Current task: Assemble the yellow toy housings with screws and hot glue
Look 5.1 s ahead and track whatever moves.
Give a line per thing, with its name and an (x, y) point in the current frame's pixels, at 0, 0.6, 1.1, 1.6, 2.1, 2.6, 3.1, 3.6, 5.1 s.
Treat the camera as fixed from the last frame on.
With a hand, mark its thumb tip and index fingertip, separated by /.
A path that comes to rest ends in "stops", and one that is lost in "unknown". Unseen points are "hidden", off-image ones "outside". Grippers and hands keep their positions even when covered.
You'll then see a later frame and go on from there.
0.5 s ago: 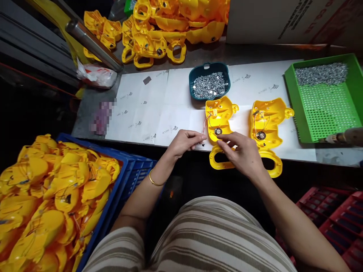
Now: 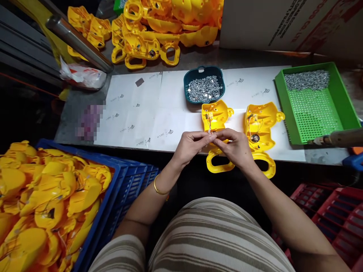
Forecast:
left hand: (216, 135)/(216, 136) (214, 156)/(208, 153) (213, 157)/(209, 151) (214, 154)/(212, 151) (206, 132)/(200, 129) (210, 130)/(212, 128) (222, 121)/(219, 109) (220, 121)/(222, 117) (221, 120)/(223, 116)
right hand: (211, 138)/(210, 136) (221, 140)/(218, 138) (218, 143)/(216, 143) (226, 155)/(216, 146) (228, 154)/(216, 147) (215, 115)/(213, 113) (223, 114)/(218, 108) (225, 114)/(223, 116) (232, 112)/(229, 111)

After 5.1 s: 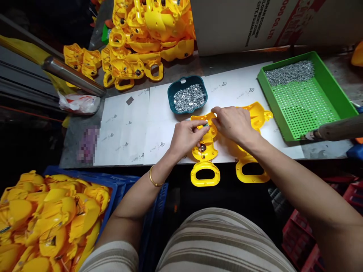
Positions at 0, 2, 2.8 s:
grey electric screwdriver: (340, 130) (340, 130) outside
left hand: (207, 128)/(209, 124) (207, 133)/(206, 133) (203, 130)/(204, 131)

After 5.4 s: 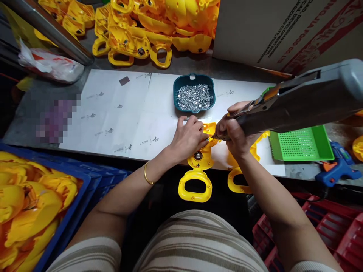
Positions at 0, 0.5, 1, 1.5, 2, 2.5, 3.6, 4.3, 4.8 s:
yellow toy housing with handle: (243, 157) (243, 157) (243, 157) (243, 157) (248, 152) (250, 153) (240, 151) stops
grey electric screwdriver: hidden (269, 102) (352, 98) outside outside outside outside outside outside
left hand: (208, 139)/(204, 140) (207, 139)/(203, 139) (205, 141)/(205, 138) (224, 131)/(223, 125) (249, 131)/(250, 132) (264, 133)/(266, 135) (261, 141)/(261, 137) (265, 140)/(264, 135) (265, 141)/(264, 136)

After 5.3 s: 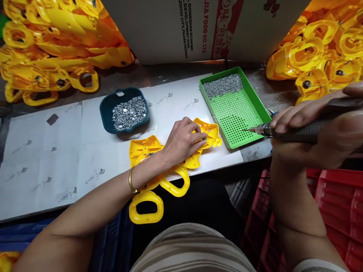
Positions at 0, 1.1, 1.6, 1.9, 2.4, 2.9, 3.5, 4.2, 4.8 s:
yellow toy housing with handle: (146, 174) (146, 174) (146, 174) (146, 174) (146, 174) (146, 174) (167, 156) stops
grey electric screwdriver: (320, 127) (271, 109) (279, 130) (284, 143) (294, 168) (286, 177) (310, 203) (313, 202) (291, 193)
left hand: (206, 141)/(207, 137) (208, 143)/(202, 143) (204, 140)/(204, 136) (205, 140)/(204, 135) (181, 182)/(186, 147) (190, 181)/(187, 142) (170, 153)/(166, 128) (130, 111)/(133, 110) (159, 145)/(161, 143)
right hand: (326, 115)/(292, 116) (223, 125)/(226, 110) unknown

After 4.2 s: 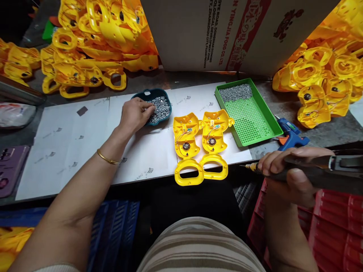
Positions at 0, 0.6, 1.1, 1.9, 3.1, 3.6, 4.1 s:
grey electric screwdriver: (320, 168) (307, 157) (289, 162) (267, 162) (280, 127) (268, 124) (276, 127)
left hand: (154, 108)/(155, 107) (185, 136)/(186, 134) (213, 167)/(211, 166) (212, 168)/(212, 167) (221, 185)/(223, 162) (217, 179)/(221, 163) (216, 177)/(220, 163)
right hand: (290, 173)/(300, 155) (291, 159)/(295, 143) (277, 167)/(273, 152) (263, 164)/(254, 155) (251, 127)/(254, 124) (239, 127)/(241, 121) (221, 136)/(225, 130)

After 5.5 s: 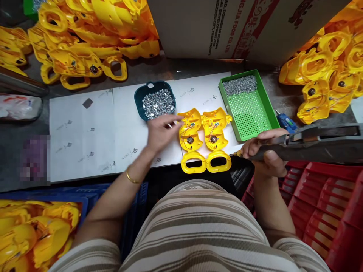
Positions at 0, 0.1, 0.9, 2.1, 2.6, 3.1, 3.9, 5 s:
grey electric screwdriver: (309, 147) (303, 146) (282, 149) (289, 142) (291, 141) (289, 146) (284, 145) (273, 129)
left hand: (182, 121)/(182, 118) (200, 142)/(202, 140) (213, 162)/(211, 153) (207, 145)/(211, 138) (218, 151)/(220, 147) (221, 155)/(216, 154) (220, 155)/(216, 154) (219, 175)/(223, 156)
right hand: (266, 154)/(263, 139) (271, 154)/(266, 139) (249, 157)/(247, 143) (273, 141)/(268, 129) (279, 149)/(271, 132) (277, 154)/(269, 140) (267, 153)/(263, 139) (230, 139)/(232, 126)

